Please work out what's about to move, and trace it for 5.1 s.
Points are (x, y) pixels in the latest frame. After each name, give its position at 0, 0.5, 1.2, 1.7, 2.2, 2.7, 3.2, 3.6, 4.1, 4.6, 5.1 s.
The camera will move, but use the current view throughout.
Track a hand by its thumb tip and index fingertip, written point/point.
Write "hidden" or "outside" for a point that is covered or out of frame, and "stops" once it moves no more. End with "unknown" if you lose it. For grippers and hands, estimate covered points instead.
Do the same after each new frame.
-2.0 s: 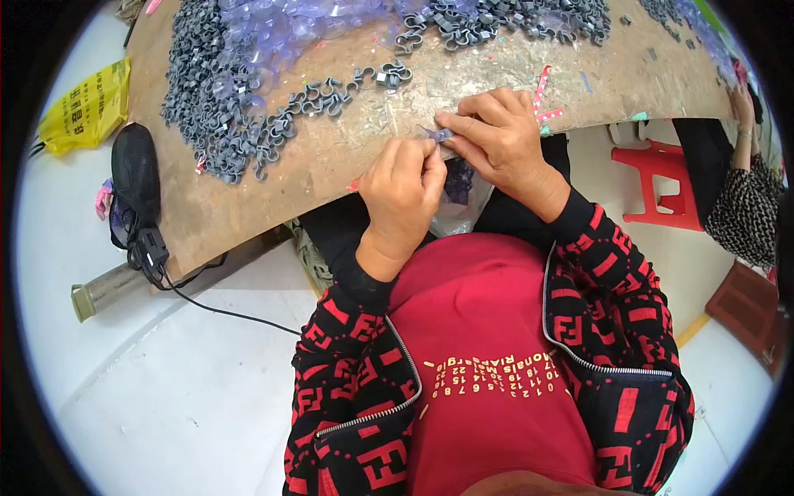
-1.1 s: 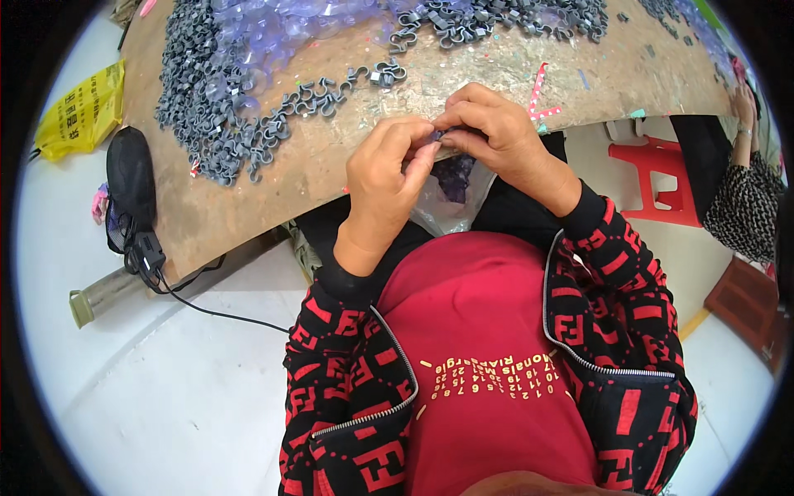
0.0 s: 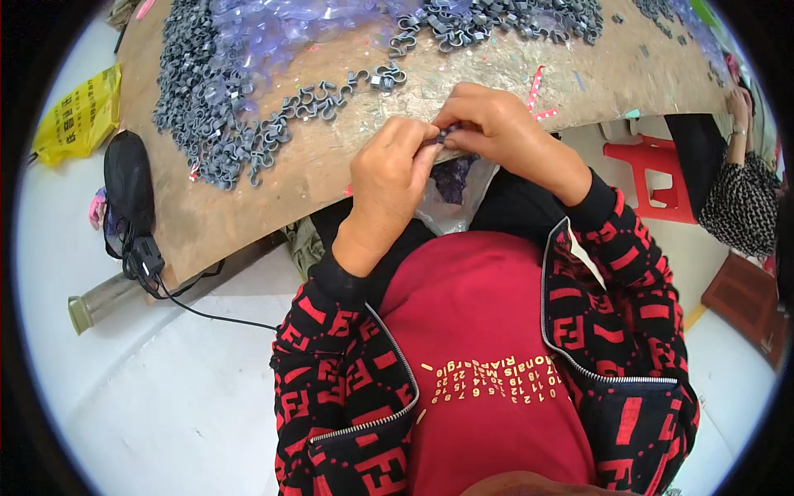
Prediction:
translucent purple suction cup: hidden hidden hidden hidden (372, 78) (372, 107) (364, 113) (367, 116) (418, 117) (428, 120) (432, 123)
gray plastic clip: (391, 77) (391, 77) (418, 83) (432, 62) (429, 65) (427, 74) (416, 65) (436, 31) (437, 89) (462, 112) (472, 117)
left hand: (430, 148)/(428, 137) (462, 203)/(473, 184) (355, 84)/(354, 65) (374, 37)/(374, 26) (373, 76)/(372, 78) (368, 109)/(367, 110) (357, 116)/(357, 114) (361, 119)/(363, 113) (403, 124)/(402, 122) (404, 124)/(417, 115) (434, 140)/(423, 132)
right hand: (456, 137)/(442, 123) (460, 113)/(444, 102) (428, 89)/(418, 73) (435, 73)/(429, 49) (431, 75)/(429, 54) (434, 64)/(429, 46) (425, 60)/(414, 45) (441, 36)/(437, 27) (440, 105)/(439, 82) (470, 129)/(469, 103) (478, 129)/(478, 105)

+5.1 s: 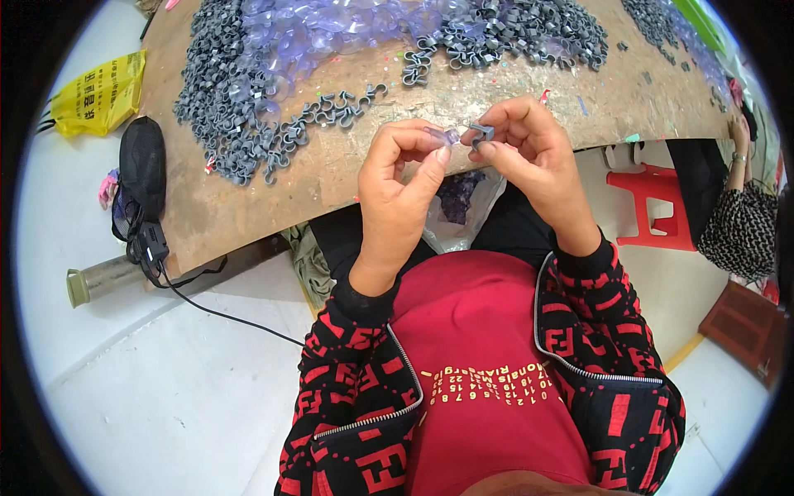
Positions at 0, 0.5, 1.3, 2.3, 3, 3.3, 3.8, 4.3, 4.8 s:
translucent purple suction cup: (443, 138) (439, 150) (446, 149) (449, 140) (447, 147) (450, 151) stops
gray plastic clip: (480, 134) (473, 141) (465, 152) (482, 130) (477, 141) (477, 138) (472, 145) stops
left hand: (444, 153)/(434, 145) (421, 147)/(417, 125) (419, 137)/(435, 127) (445, 145)/(443, 120) (446, 152)/(434, 137) (447, 153)/(435, 137) (446, 154)/(442, 136) stops
right hand: (485, 146)/(486, 123) (481, 155)/(474, 129) (480, 159)/(476, 144) (489, 143)/(483, 122) (485, 154)/(477, 133) (485, 152)/(478, 120) (483, 154)/(474, 129) (471, 152)/(461, 131) (477, 152)/(468, 128)

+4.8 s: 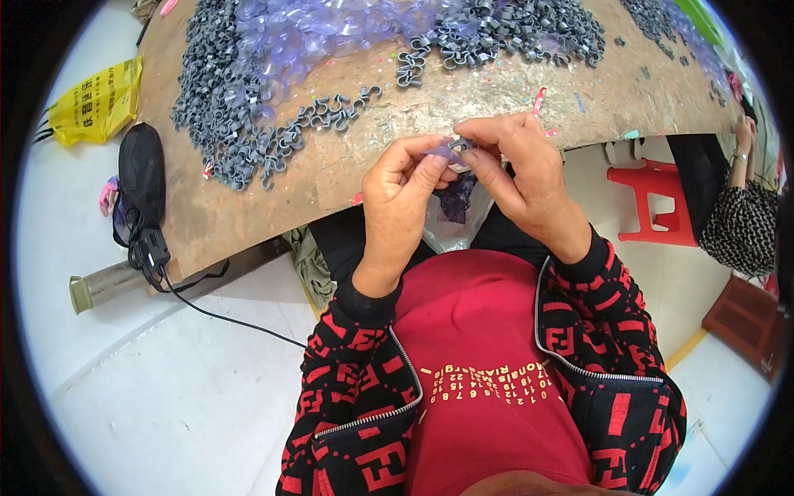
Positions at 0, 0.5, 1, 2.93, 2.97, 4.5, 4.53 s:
translucent purple suction cup: (445, 154) (440, 154) (441, 154) (447, 149) (442, 147) (433, 140) (432, 140)
gray plastic clip: (462, 145) (457, 149) (456, 150) (463, 136) (459, 135) (442, 136) (442, 136)
left hand: (440, 155)/(442, 141) (437, 159)/(436, 145) (434, 160)/(431, 150) (430, 158)/(441, 135) (431, 157)/(439, 131) (435, 147)/(422, 138) (435, 147)/(423, 138)
right hand: (472, 153)/(462, 130) (469, 156)/(460, 139) (467, 156)/(461, 133) (459, 152)/(451, 138) (457, 149)/(450, 134) (449, 141)/(445, 127) (449, 141)/(445, 128)

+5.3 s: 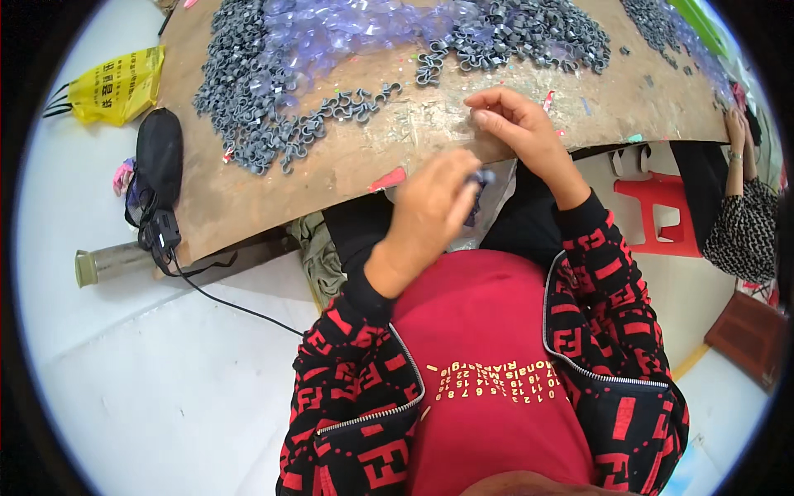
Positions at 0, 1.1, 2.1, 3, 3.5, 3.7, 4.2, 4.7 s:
translucent purple suction cup: hidden hidden (413, 98) (445, 116) (431, 129) (440, 139) (452, 139) (449, 135)
gray plastic clip: hidden (465, 104) (458, 110) (466, 123) (475, 125) (470, 130) stops
left hand: (468, 187)/(471, 165) (319, 69)/(310, 55) (404, 103)/(394, 73) (449, 135)/(441, 113) (429, 130)/(426, 113) (438, 136)/(438, 124) (451, 142)/(451, 127) (443, 140)/(438, 121)
right hand: (478, 118)/(467, 103) (473, 109)/(468, 98) (467, 113)/(457, 96) (471, 132)/(469, 111) (483, 130)/(476, 114) (481, 136)/(473, 116) stops

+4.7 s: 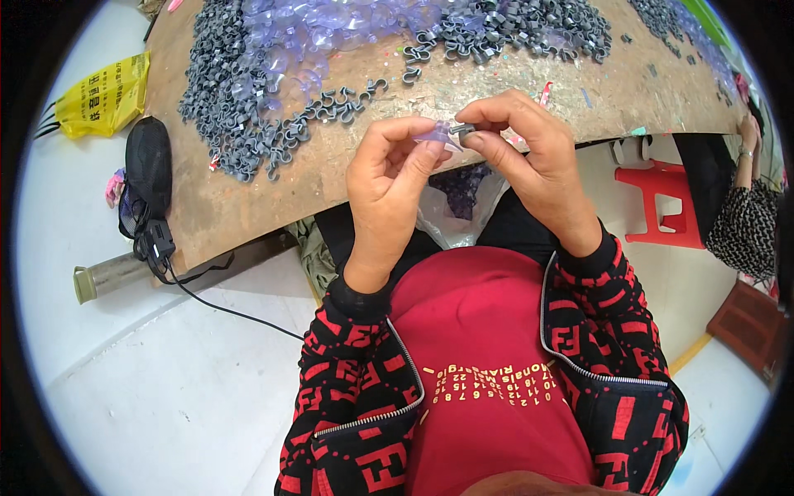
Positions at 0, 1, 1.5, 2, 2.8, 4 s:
gray plastic clip: (462, 130) (464, 145) (461, 142) (467, 129) (454, 139) (448, 140)
left hand: (431, 142)/(425, 121) (422, 140)/(422, 128) (430, 138)/(430, 126) (427, 139)/(428, 128) (438, 145)/(440, 141) (447, 157)/(439, 123)
right hand: (473, 139)/(467, 117) (478, 148)/(464, 129) (475, 147)/(464, 128) (474, 143)/(467, 120) (473, 146)/(461, 126) (455, 144)/(454, 127)

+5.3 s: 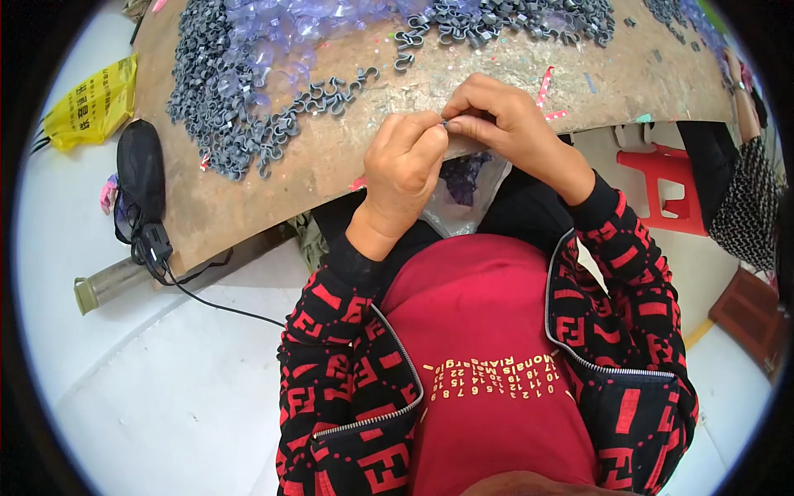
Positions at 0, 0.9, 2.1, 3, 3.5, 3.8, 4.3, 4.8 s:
translucent purple suction cup: hidden (440, 133) (436, 127) (436, 125) (435, 124) (437, 124) (439, 124) (473, 198)
gray plastic clip: (445, 123) hidden (445, 122) (445, 120) (444, 119) (447, 120) (451, 121) (489, 193)
left hand: (441, 135)/(439, 131) (439, 135)/(432, 132) (427, 132)/(433, 122) (426, 131)/(431, 125) (435, 131)/(435, 116) (430, 137)/(437, 131) (432, 127)/(434, 114) (474, 207)/(470, 180)
right hand: (454, 128)/(453, 114) (456, 129)/(457, 119) (454, 124)/(454, 110) (449, 126)/(452, 112) (454, 124)/(457, 111) (454, 127)/(456, 114) (458, 127)/(455, 112) (486, 109)/(473, 99)

